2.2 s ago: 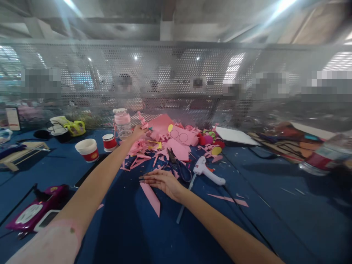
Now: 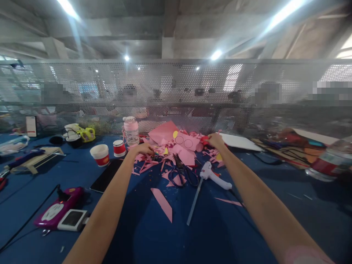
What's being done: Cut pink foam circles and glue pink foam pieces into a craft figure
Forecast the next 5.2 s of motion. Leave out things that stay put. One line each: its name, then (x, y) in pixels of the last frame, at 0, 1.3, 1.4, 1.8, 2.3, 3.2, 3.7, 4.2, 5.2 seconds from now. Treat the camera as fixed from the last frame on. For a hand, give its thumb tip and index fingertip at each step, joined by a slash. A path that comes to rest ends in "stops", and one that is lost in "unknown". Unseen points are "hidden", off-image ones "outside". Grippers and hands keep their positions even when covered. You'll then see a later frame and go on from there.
pink foam figure with magenta round base: (206, 139) (170, 128) (170, 128) (172, 127) (171, 130) (175, 128) (174, 133) (175, 133) (177, 134)
left hand: (153, 155)/(154, 156) (167, 134)/(166, 129) (167, 134)/(166, 129) (173, 141)/(167, 133) (171, 144)/(168, 139) (167, 142)/(164, 136) (164, 139)/(160, 135) (164, 141)/(159, 137) (164, 142)/(159, 140)
right hand: (205, 139)/(208, 140) (172, 142)/(167, 142) (171, 143)/(167, 142) (172, 137)/(179, 131) (171, 139)/(174, 135) (176, 138)/(176, 137) (175, 143)/(176, 141) unknown

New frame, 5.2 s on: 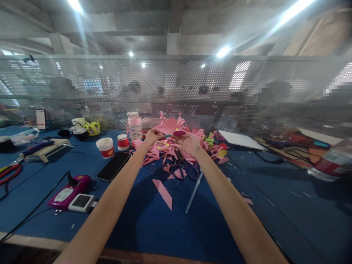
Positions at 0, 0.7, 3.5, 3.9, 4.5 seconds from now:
pink foam figure with magenta round base: (180, 130) (181, 131) (172, 136) (172, 139) (168, 137)
left hand: (167, 137)/(162, 135) (167, 138)/(164, 135) (172, 133)/(169, 134) unknown
right hand: (184, 133)/(176, 133) (186, 133)/(178, 134) (175, 132)/(170, 135) (173, 132)/(171, 136) (170, 132)/(167, 135)

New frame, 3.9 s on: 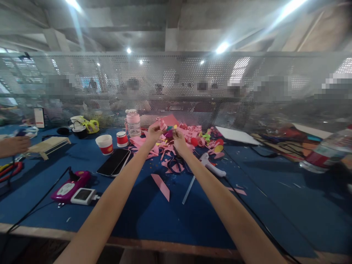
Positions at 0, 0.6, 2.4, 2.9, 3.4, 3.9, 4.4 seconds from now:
pink foam figure with pink round base: (161, 122) (159, 119) (152, 124) (156, 128) stops
pink foam figure with magenta round base: (170, 135) (166, 133) hidden (175, 143) (174, 138) (174, 132) (174, 132)
right hand: (170, 129)/(169, 132) (167, 128)/(165, 131) (163, 148)/(165, 148) (173, 139)/(171, 138) stops

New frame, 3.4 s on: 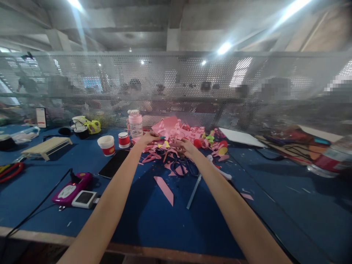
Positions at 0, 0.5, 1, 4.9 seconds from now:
pink foam figure with magenta round base: (177, 139) (177, 134) (177, 133) (175, 147)
right hand: (174, 141)/(176, 140) (174, 141)/(173, 139) (174, 141)/(175, 138) (176, 153)/(177, 150)

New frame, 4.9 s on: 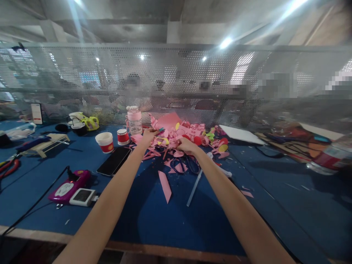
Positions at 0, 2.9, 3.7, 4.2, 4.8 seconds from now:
pink foam figure with pink round base: (155, 124) (165, 134) (174, 120) (167, 119) (172, 116)
pink foam figure with red round base: hidden (215, 141) (185, 125) (196, 114) (205, 133)
left hand: (161, 131)/(159, 131) (168, 140)/(167, 141) (179, 128)/(178, 128) (174, 130)/(171, 124) (175, 130)/(168, 116)
right hand: (176, 150)/(177, 147) (208, 146)/(213, 141) (185, 128)/(181, 125) (197, 120)/(195, 116) (200, 134)/(203, 134)

